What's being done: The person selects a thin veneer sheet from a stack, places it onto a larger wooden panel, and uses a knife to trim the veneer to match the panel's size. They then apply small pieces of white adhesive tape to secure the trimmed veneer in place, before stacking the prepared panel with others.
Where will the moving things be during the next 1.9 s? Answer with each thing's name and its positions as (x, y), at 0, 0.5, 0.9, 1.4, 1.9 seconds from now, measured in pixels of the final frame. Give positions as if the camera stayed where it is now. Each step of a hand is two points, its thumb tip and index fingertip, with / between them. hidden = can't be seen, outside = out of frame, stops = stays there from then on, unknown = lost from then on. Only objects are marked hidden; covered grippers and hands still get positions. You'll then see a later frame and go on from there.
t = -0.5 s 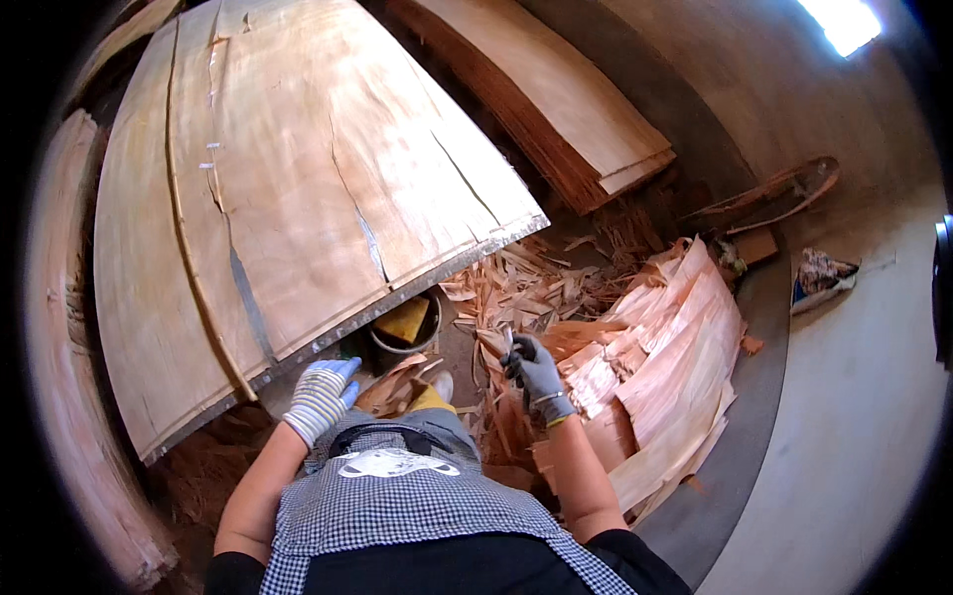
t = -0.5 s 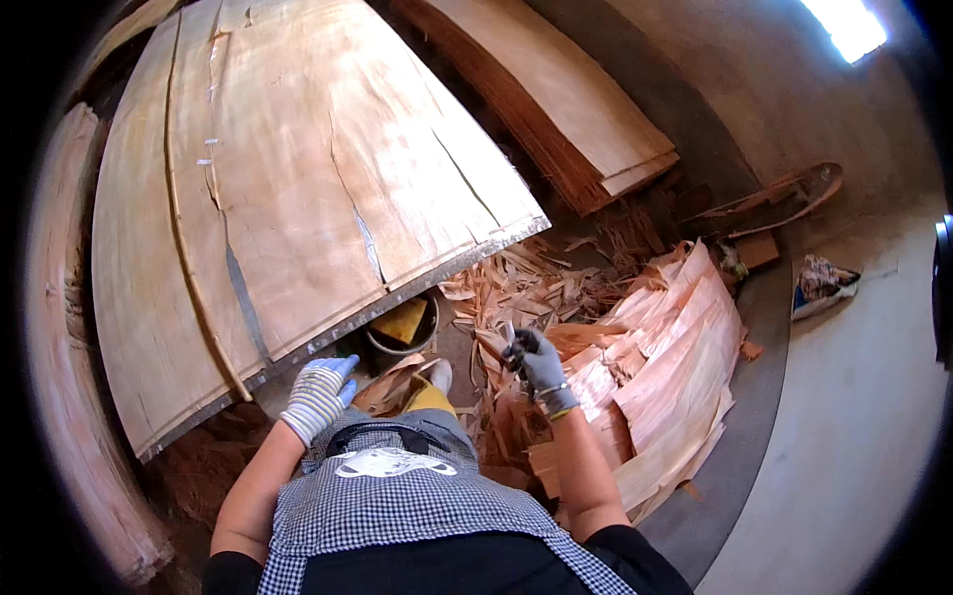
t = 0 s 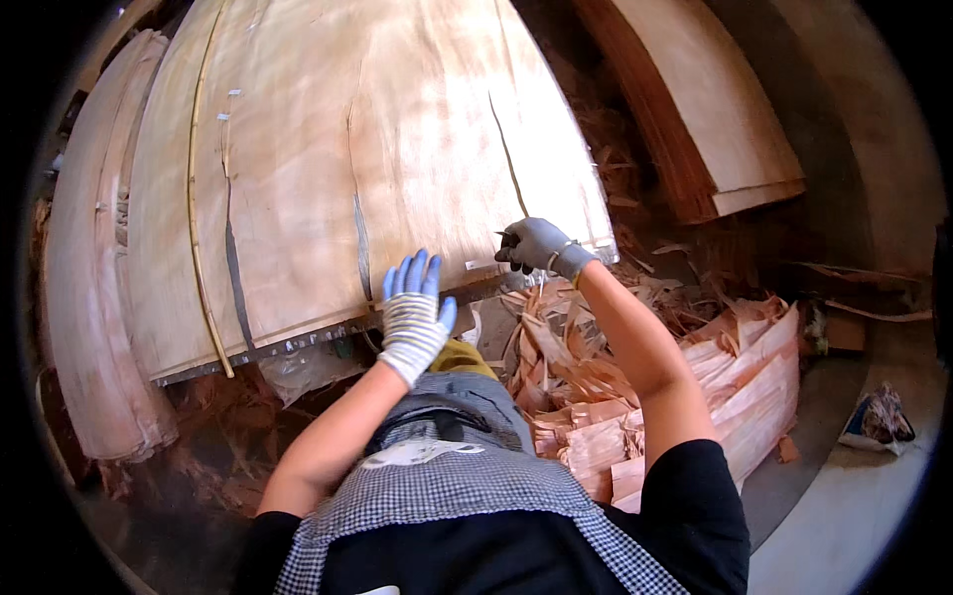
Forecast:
small knife: (506, 237) (593, 223) hidden hidden hidden
strip of white adhesive tape: (481, 263) (528, 251) (506, 256) (476, 276) hidden
left hand: (452, 305)/(441, 259) (489, 303)/(482, 256) (471, 279)/(468, 246) (231, 353)/(216, 330) (316, 377)/(310, 344)
right hand: (504, 254)/(511, 253) (587, 234)/(591, 231) (553, 267)/(548, 247) (438, 394)/(429, 384) (453, 446)/(458, 437)

